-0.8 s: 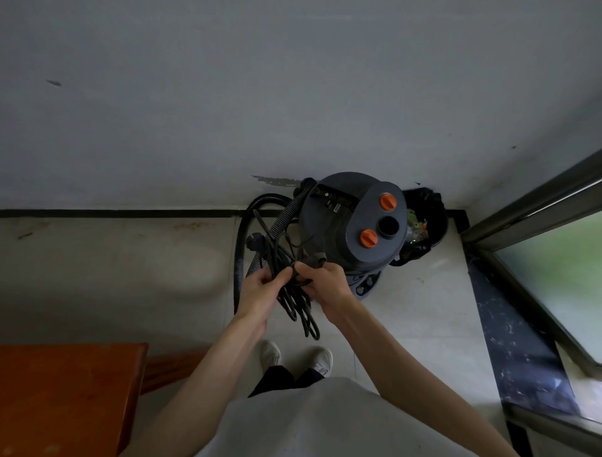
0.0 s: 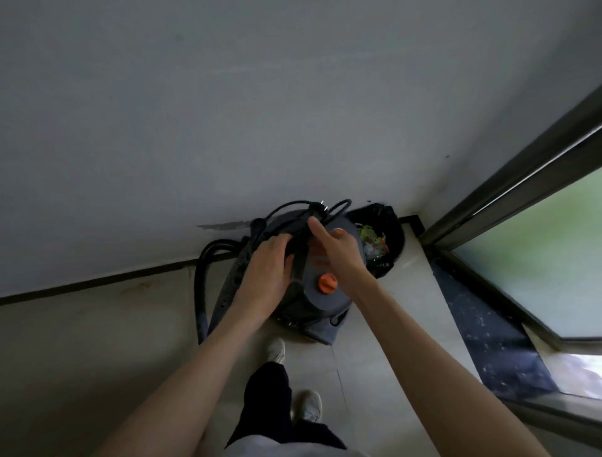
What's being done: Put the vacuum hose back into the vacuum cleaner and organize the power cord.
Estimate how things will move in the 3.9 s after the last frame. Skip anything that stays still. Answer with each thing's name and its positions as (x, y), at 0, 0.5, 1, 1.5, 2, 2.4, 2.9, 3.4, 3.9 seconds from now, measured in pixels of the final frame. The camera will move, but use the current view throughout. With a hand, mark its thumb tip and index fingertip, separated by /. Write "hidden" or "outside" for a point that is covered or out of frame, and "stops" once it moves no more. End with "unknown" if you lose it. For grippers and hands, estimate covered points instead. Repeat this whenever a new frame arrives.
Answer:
grey canister vacuum cleaner with hose: (306, 269) (306, 269) (310, 265) (311, 268) (331, 287) (368, 327) (420, 387) (480, 447) outside
coiled black power cord: (299, 234) (306, 223) (306, 235) (307, 236) (328, 262) (374, 309) (432, 377) (512, 456) outside
left hand: (288, 253)/(286, 235) (310, 262)/(312, 253) (269, 236)/(273, 216) (287, 242)/(292, 231) (313, 278)/(312, 256) (356, 333)/(356, 308) (411, 406)/(412, 373) outside/(491, 442) outside
right hand: (309, 219)/(310, 239) (327, 246)/(324, 248) (324, 257)/(336, 248) (302, 253)/(309, 239) (326, 277)/(330, 259) (370, 325)/(374, 309) (424, 398)/(433, 378) outside/(509, 450) outside

